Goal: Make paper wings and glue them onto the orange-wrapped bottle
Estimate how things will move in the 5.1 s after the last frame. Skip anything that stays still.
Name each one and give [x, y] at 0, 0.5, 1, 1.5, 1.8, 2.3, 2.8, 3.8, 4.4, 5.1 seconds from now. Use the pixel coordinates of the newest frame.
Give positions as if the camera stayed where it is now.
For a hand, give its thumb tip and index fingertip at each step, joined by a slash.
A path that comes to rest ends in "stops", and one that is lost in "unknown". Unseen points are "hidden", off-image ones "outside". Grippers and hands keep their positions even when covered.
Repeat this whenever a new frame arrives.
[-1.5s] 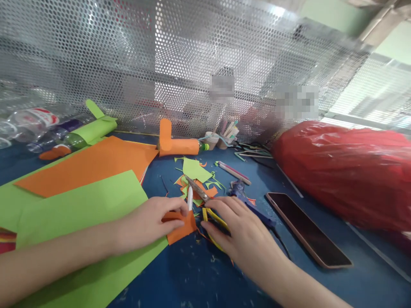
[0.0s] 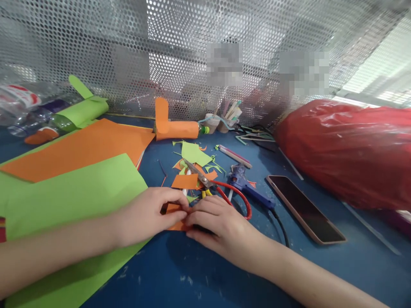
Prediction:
left hand: [183, 213]/[187, 216] [171, 227]/[170, 237] [169, 227]/[167, 236] [173, 226]/[179, 236] [169, 223]/[175, 235] [170, 226]/[171, 233] [166, 227]/[170, 237] [170, 230]/[165, 243] [170, 226]/[158, 238] [164, 223]/[161, 232]
right hand: [187, 233]/[186, 231] [191, 226]/[188, 232] [186, 229]/[190, 233] [187, 226]/[191, 229] [188, 224]/[188, 229] [187, 226]/[182, 230] [187, 226]/[186, 230] [187, 232]/[188, 237] [187, 229]/[189, 237] [189, 227]/[189, 232]

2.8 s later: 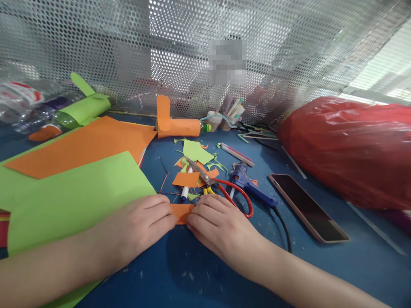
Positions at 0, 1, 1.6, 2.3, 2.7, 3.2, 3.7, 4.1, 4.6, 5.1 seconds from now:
left hand: [168, 224]/[172, 233] [171, 227]/[167, 238] [171, 222]/[160, 234] [166, 220]/[163, 228] [168, 223]/[173, 233] [173, 224]/[173, 232] [172, 225]/[176, 235] stops

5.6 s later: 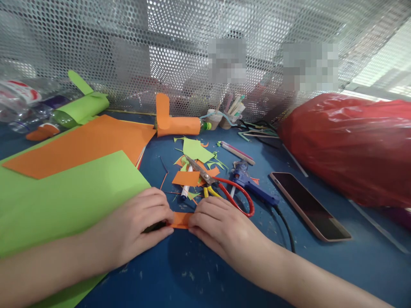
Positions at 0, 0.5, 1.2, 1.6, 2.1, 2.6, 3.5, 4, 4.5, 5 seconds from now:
left hand: [174, 224]/[172, 231] [171, 222]/[168, 231] [170, 226]/[178, 233] [171, 222]/[179, 231] [172, 224]/[179, 229] [171, 223]/[180, 231] [171, 225]/[178, 232] [174, 225]/[184, 226] [173, 229]/[178, 234] [170, 231]/[178, 232]

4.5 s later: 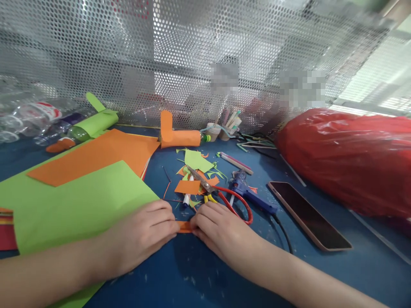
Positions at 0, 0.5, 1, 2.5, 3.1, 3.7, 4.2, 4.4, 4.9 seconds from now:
left hand: [176, 232]/[180, 238] [173, 235]/[180, 237] [175, 229]/[181, 230] [173, 225]/[178, 234] [175, 227]/[180, 234] [172, 224]/[180, 231] [171, 227]/[181, 228] [177, 224]/[180, 231] [175, 225]/[181, 231]
right hand: [193, 227]/[195, 233] [191, 233]/[194, 235] [191, 225]/[192, 231] [191, 225]/[188, 230] [189, 225]/[188, 231] [190, 224]/[186, 227] stops

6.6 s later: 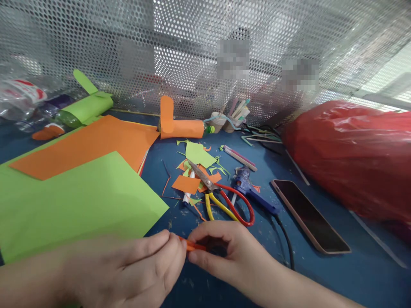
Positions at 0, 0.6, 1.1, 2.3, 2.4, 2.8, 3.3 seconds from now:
small orange paper piece: [192, 246] [187, 225] [185, 230] [177, 224] stops
blue hot glue gun: [246, 187] [246, 187] [246, 187] [246, 187] [246, 187] [250, 187] [266, 162]
left hand: [159, 293]/[179, 272] [181, 231]/[191, 231] [183, 222]/[185, 226] [180, 212]/[178, 222] [181, 211]/[178, 220] [179, 206]/[176, 212] [183, 208]/[177, 217]
right hand: [186, 255]/[184, 257] [192, 237]/[190, 238] [179, 254]/[181, 246] [212, 193]/[211, 184] [226, 190]/[230, 188] [258, 198]/[253, 186] [273, 177]/[270, 166]

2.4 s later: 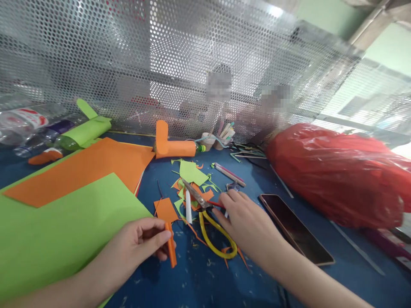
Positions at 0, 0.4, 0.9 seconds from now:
blue hot glue gun: [233, 189] [239, 203] [248, 180]
left hand: [176, 231]/[173, 241] [174, 226]/[171, 232] [178, 228]/[172, 237]
right hand: [217, 207]/[221, 205] [248, 213]/[242, 202] [256, 193]/[253, 184]

